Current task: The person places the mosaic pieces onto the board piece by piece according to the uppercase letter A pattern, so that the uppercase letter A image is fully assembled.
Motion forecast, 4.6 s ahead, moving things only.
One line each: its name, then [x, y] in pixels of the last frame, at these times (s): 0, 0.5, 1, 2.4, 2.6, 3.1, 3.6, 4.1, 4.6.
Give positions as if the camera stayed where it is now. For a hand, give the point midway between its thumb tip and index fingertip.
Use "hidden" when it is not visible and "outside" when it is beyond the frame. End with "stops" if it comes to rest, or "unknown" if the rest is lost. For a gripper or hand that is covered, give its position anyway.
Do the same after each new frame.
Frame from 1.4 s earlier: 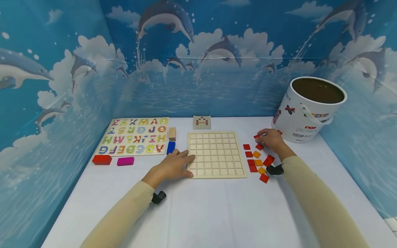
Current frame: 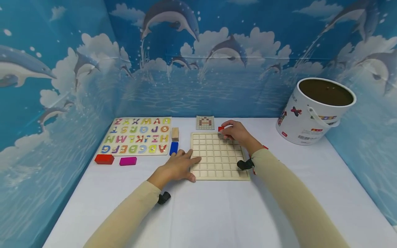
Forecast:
red square mosaic tile: [221, 129] [215, 135] stops
red square mosaic tile: [263, 148] [263, 148] [263, 148] [263, 148] [263, 148] [267, 146] [257, 132] [222, 136] [209, 141]
right hand: [227, 128] [221, 136] [225, 134] [269, 149] [268, 149] [272, 145] [260, 132] [229, 135] [215, 141]

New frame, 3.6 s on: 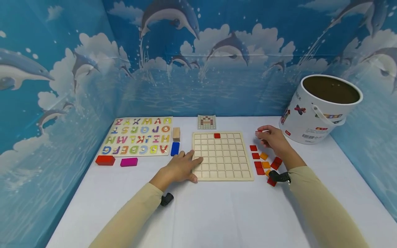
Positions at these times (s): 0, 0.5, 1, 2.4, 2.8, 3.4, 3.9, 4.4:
red square mosaic tile: [259, 132] [224, 135] [211, 141] stops
red square mosaic tile: [254, 148] [254, 148] [254, 148] [254, 148] [253, 147] [256, 133] [231, 135] [225, 140]
right hand: [262, 131] [231, 135] [217, 141] [258, 145] [258, 147] [260, 132] [238, 135] [230, 141]

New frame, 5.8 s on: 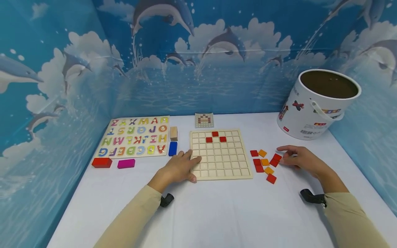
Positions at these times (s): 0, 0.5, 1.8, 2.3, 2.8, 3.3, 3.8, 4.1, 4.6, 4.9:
red square mosaic tile: [277, 158] [277, 157] [277, 142] [247, 139] [231, 144] stops
right hand: [283, 155] [280, 157] [280, 142] [252, 138] [237, 145] [256, 138] [272, 146] [261, 148] [258, 153] [261, 151]

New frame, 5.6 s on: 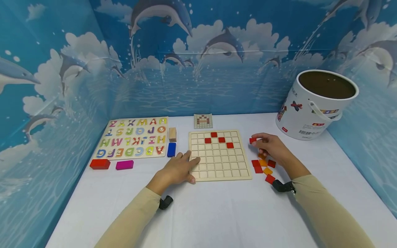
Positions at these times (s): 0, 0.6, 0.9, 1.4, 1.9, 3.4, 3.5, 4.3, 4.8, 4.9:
red square mosaic tile: [253, 141] [232, 150] stops
red square mosaic tile: [272, 163] [272, 163] [272, 163] [272, 163] [271, 163] [270, 147] [261, 145] [232, 157] stops
right hand: [258, 140] [239, 151] [238, 151] [257, 147] [275, 160] [271, 148] [263, 145] [239, 157] [256, 144] [262, 145]

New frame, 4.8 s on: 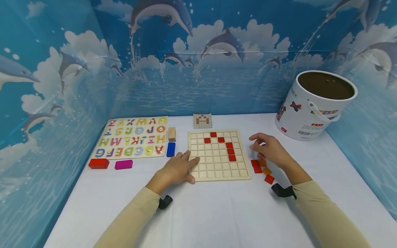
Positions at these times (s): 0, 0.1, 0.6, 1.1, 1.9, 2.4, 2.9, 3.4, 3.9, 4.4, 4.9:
red square mosaic tile: [255, 163] [255, 163] [255, 163] [254, 162] [260, 148] [220, 141] [202, 146] stops
right hand: [255, 144] [261, 146] [260, 158] [259, 161] [262, 151] [225, 141] [208, 147] [222, 141] [266, 157] [259, 164] [258, 169]

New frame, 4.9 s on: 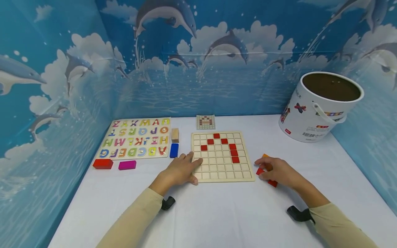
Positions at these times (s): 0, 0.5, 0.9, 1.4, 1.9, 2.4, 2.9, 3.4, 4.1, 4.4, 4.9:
red square mosaic tile: [260, 172] [260, 171] [262, 169] [256, 150] [226, 149] [207, 152] stops
red square mosaic tile: [273, 183] [273, 183] [273, 183] [273, 183] [273, 183] [273, 183] [273, 183] [273, 183] [272, 184] [273, 184] [272, 172]
right hand: [262, 171] [263, 173] [264, 170] [258, 152] [229, 148] [213, 151] [212, 153] [263, 154] [274, 183] [274, 187] [274, 172]

